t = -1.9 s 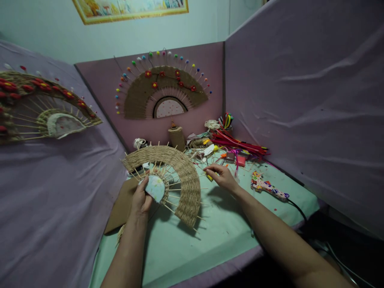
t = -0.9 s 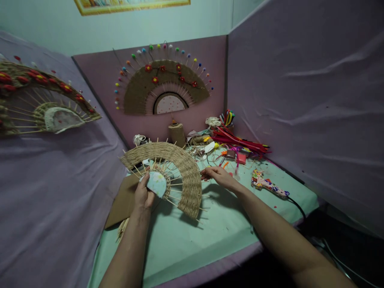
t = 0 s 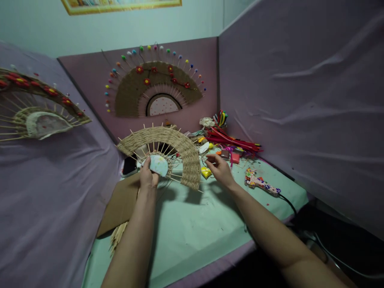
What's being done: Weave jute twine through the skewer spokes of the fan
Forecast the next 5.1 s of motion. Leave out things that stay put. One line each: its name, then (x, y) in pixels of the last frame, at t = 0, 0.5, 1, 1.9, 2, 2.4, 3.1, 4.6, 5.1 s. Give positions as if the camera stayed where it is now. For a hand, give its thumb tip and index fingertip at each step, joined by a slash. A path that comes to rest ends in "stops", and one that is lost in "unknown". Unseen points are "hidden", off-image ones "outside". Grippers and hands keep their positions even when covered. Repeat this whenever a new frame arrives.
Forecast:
woven jute and skewer fan: (163, 152) (168, 148) (167, 149) (157, 145) (157, 143) (159, 142) (155, 143) (161, 151) (165, 153)
jute twine strand: (205, 162) (206, 159) (204, 160) (201, 164) (202, 164) (204, 159) (197, 168) (201, 166) (200, 169)
left hand: (150, 156)/(150, 152) (154, 154)/(157, 149) (152, 156)/(155, 150) (149, 152)/(146, 151) (149, 151)/(146, 150) (147, 152)/(149, 149) (143, 153)/(144, 151) (149, 153)/(149, 151) unknown
right hand: (206, 161)/(205, 157) (208, 159)/(209, 156) (207, 159)/(204, 161) (203, 167)/(201, 165) (204, 167)/(201, 164) (205, 163)/(203, 155) (197, 177)/(193, 172) (203, 166)/(206, 167) (199, 172)/(202, 171)

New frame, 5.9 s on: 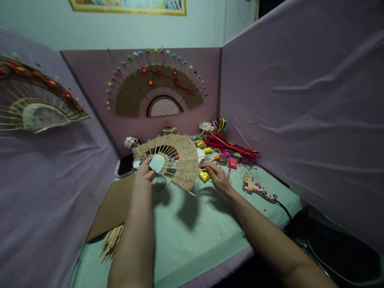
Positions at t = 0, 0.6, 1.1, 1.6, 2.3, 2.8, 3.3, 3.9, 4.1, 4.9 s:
woven jute and skewer fan: (171, 158) (168, 149) (163, 146) (166, 148) (181, 176) (183, 191) (183, 195) (184, 197) (184, 198) (188, 209)
jute twine strand: (200, 166) (194, 161) hidden hidden (209, 189) (210, 203) (212, 203) (215, 199) (215, 200) (218, 202)
left hand: (153, 155)/(158, 153) (147, 152)/(154, 148) (139, 150)/(146, 145) (139, 148)/(146, 141) (160, 168)/(165, 163) (161, 180)/(166, 176) (162, 182)/(165, 177) (163, 183)/(166, 178) (163, 183)/(168, 177) (168, 186)/(171, 183)
right hand: (206, 167)/(200, 167) (185, 165)/(187, 166) unknown

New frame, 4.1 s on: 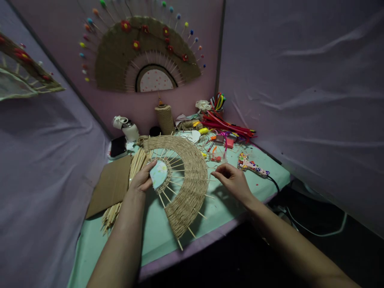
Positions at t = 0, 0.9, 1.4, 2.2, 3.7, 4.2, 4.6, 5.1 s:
woven jute and skewer fan: (179, 177) (184, 186) (184, 189) (184, 198) (187, 205) stops
jute twine strand: (211, 177) (213, 179) (215, 176) (217, 167) (216, 158) (214, 156) (212, 156) (207, 155)
left hand: (158, 163)/(162, 158) (163, 166)/(165, 163) (164, 167)/(167, 164) (166, 170)/(168, 168) (172, 175)/(172, 174) (172, 176)/(173, 175) (172, 176)/(173, 176) (168, 181)/(171, 178)
right hand: (212, 173)/(216, 175) (216, 176)/(216, 176) (216, 173)/(219, 176) (219, 166)/(219, 166) (217, 156)/(218, 159) (213, 156)/(216, 155) (211, 156)/(213, 158) (206, 154)/(209, 155)

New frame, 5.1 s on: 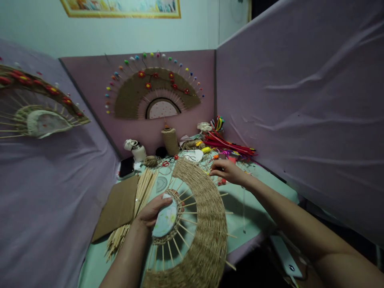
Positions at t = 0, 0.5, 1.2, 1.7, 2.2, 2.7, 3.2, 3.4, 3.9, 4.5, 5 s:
woven jute and skewer fan: (192, 226) (185, 220) (183, 223) (184, 224) (185, 221) (187, 219) (189, 219) (189, 219) (192, 215) (191, 219) (192, 220)
jute twine strand: (209, 174) (187, 168) (181, 163) (182, 164) (180, 165) (177, 162) (175, 165) (177, 163) (181, 163) (174, 169) (174, 170)
left hand: (173, 201)/(176, 198) (162, 206)/(167, 203) (163, 207)/(166, 201) (163, 209)/(167, 203) (163, 211)/(167, 204) (166, 213)/(170, 206) (169, 216)/(173, 209) (167, 215)/(171, 207) (172, 209)/(174, 202) (169, 170)/(171, 176) (173, 168)/(173, 174)
right hand: (209, 173)/(212, 174) (187, 168)/(190, 169) (181, 162)/(182, 162) (181, 165)/(184, 164) (178, 165)/(182, 166) (177, 162)/(178, 161) (174, 165)/(177, 164) (177, 163)/(179, 163) (182, 165)/(181, 169) (174, 172)/(180, 173) (174, 172)/(179, 173)

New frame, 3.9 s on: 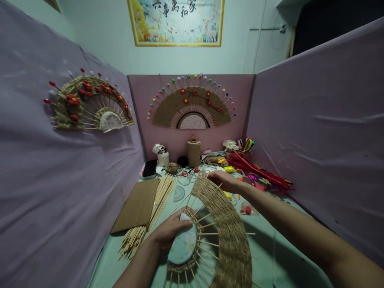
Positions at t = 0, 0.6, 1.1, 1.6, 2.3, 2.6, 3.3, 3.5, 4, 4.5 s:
woven jute and skewer fan: (212, 238) (211, 243) (212, 244) (210, 247) (210, 253) (210, 252) stops
jute twine strand: (206, 177) (198, 181) (198, 182) (196, 184) (197, 182) (197, 181) (201, 177) (201, 175) (202, 179) (204, 177)
left hand: (192, 224)/(194, 217) (194, 181)/(194, 188) (199, 180)/(196, 186) (197, 187)/(192, 190) (199, 179)/(196, 183) (196, 175)/(196, 180) (199, 177)/(197, 180) (198, 177)/(197, 179) (191, 171)/(199, 176) (203, 178)/(202, 180)
right hand: (207, 178)/(205, 183) (199, 184)/(203, 187) (198, 184)/(202, 187) (198, 184)/(200, 187) (197, 184)/(202, 187) (197, 184)/(200, 187) (202, 175)/(203, 177) (203, 174)/(203, 176) (206, 179)/(204, 183) (210, 175)/(206, 180)

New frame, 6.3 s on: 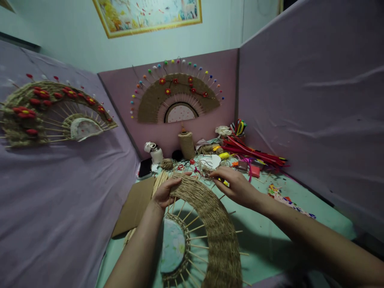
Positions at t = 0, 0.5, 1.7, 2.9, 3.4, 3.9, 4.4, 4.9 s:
woven jute and skewer fan: (202, 237) (202, 241) (188, 243) (186, 241) (186, 241) (194, 214) (184, 198) (183, 196)
jute twine strand: (208, 177) (213, 189) (203, 194) (201, 193) (197, 193) (208, 175) (206, 167) (203, 169)
left hand: (181, 180)/(189, 172) (180, 181)/(188, 173) (158, 181)/(164, 171) (150, 182)/(155, 171) (151, 182)/(156, 171) (168, 190)/(176, 189) (165, 194)/(167, 187) (161, 192)/(162, 186)
right hand: (215, 180)/(209, 180) (220, 192)/(213, 191) (205, 194)/(202, 196) (200, 192)/(203, 194) (194, 197)/(196, 202) (205, 175)/(209, 179) (214, 163)/(205, 170) (206, 170)/(202, 170)

